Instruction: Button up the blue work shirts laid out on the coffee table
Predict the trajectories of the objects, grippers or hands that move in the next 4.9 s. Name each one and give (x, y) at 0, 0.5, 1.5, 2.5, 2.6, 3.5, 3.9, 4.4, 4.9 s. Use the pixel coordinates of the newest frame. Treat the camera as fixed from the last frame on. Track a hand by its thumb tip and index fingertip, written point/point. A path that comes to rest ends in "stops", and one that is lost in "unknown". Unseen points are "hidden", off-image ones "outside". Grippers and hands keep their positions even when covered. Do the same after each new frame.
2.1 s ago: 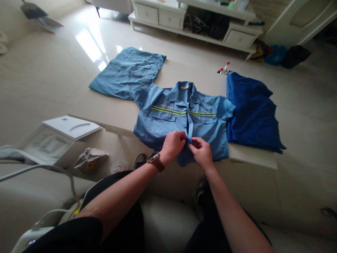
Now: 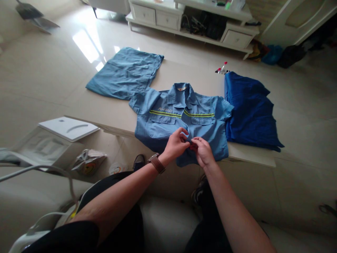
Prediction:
left hand: (187, 145)/(188, 136) (184, 152)/(189, 148) (184, 133)/(185, 132) (184, 134)/(187, 133) (184, 134)/(187, 134) (190, 134)/(188, 136) (187, 134)/(184, 130) (187, 137)/(184, 130) (186, 144)/(187, 140)
right hand: (192, 137)/(192, 141) (189, 140)/(191, 137) (193, 135)/(191, 132) (190, 133)/(186, 133) (191, 133)/(187, 134) (189, 135)/(189, 136) (189, 134)/(189, 136) (189, 133)/(190, 136) (187, 131)/(192, 133)

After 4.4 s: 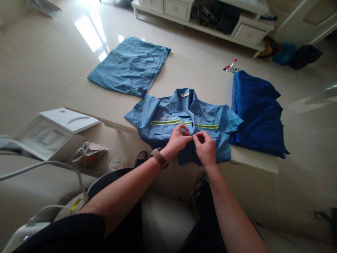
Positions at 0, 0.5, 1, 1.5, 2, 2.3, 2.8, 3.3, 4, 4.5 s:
left hand: (192, 138)/(188, 131) (190, 146)/(191, 142) (186, 137)/(188, 135) (189, 131)/(189, 130) (190, 131)/(192, 131) (189, 132)/(193, 132) (195, 134)/(194, 135) (194, 132)/(192, 134) (194, 133)/(191, 131) (194, 135)/(193, 130)
right hand: (194, 135)/(194, 137) (192, 133)/(196, 134) (194, 134)/(195, 132) (196, 132)/(196, 132) (195, 133)/(193, 130) (195, 134)/(192, 132) (195, 135)/(194, 133) (195, 134)/(194, 133) (195, 134)/(194, 134) (197, 132)/(196, 135)

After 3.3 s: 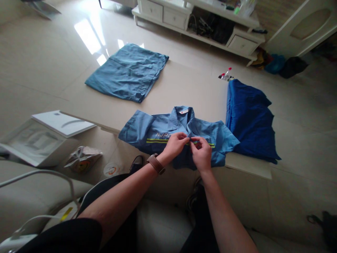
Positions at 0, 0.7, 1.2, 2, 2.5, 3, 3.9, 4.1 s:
blue work shirt with double yellow stripe: (180, 136) (180, 136) (180, 137) (180, 137) (180, 140) (174, 143) (176, 179) (180, 139)
left hand: (190, 138)/(189, 140) (190, 139)/(187, 138) (190, 141)/(189, 136) (192, 142)/(187, 136) (176, 135)/(178, 130) (138, 127)/(136, 126) (107, 81)/(95, 83) (147, 28)/(136, 35)
right hand: (191, 141)/(190, 139) (191, 141)/(190, 141) (193, 139)/(192, 141) (194, 137)/(194, 142) (206, 140)/(207, 135) (214, 134)/(215, 134) (300, 136)/(298, 146) (276, 84)/(280, 93)

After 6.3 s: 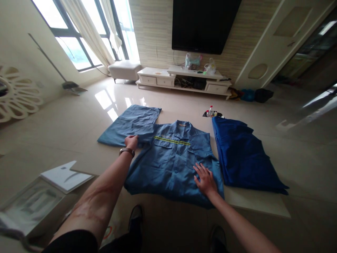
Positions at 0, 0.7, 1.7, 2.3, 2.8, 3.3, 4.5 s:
blue work shirt with double yellow stripe: (175, 160) (178, 161) (176, 163) (178, 193) (181, 164) (177, 156) (292, 137)
right hand: (196, 176)/(193, 167) (196, 176)/(193, 167) (211, 214)/(210, 207) outside/(254, 227) (242, 151)/(235, 149) (214, 177)/(218, 177) outside

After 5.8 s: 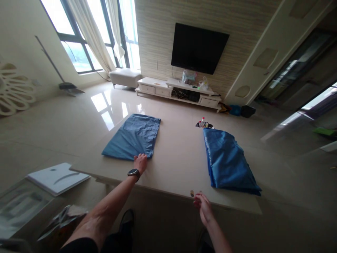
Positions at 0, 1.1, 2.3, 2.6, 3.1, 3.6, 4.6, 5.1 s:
blue work shirt with single yellow stripe: (134, 137) hidden (168, 161) (168, 163) (169, 157) (170, 159) stops
right hand: (195, 195)/(197, 195) outside (215, 190)/(207, 180) (193, 201)/(189, 189) (170, 194)/(168, 191) (170, 193)/(168, 194) (176, 183)/(175, 185) (176, 182)/(175, 184)

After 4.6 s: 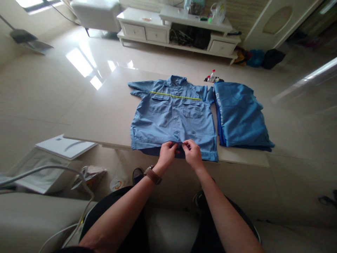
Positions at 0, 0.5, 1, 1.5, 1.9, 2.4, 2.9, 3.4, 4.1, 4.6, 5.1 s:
blue work shirt with single yellow stripe: (175, 117) (175, 116) (176, 116) (176, 118) (175, 118) (175, 118) (175, 119) (174, 123) stops
left hand: (179, 143)/(178, 148) (177, 146)/(175, 151) (176, 147)/(174, 152) (177, 148)/(174, 153) (177, 148)/(176, 153) (174, 154)/(173, 159) (170, 154)/(171, 148) (173, 154)/(170, 152) (172, 147)/(174, 146) stops
right hand: (183, 144)/(182, 146) (182, 143)/(181, 145) (181, 143)/(180, 146) (181, 144)/(182, 147) (182, 143)/(183, 146) (191, 140)/(191, 141) (181, 148)/(182, 153) (183, 146)/(184, 150) (178, 147)/(178, 149) stops

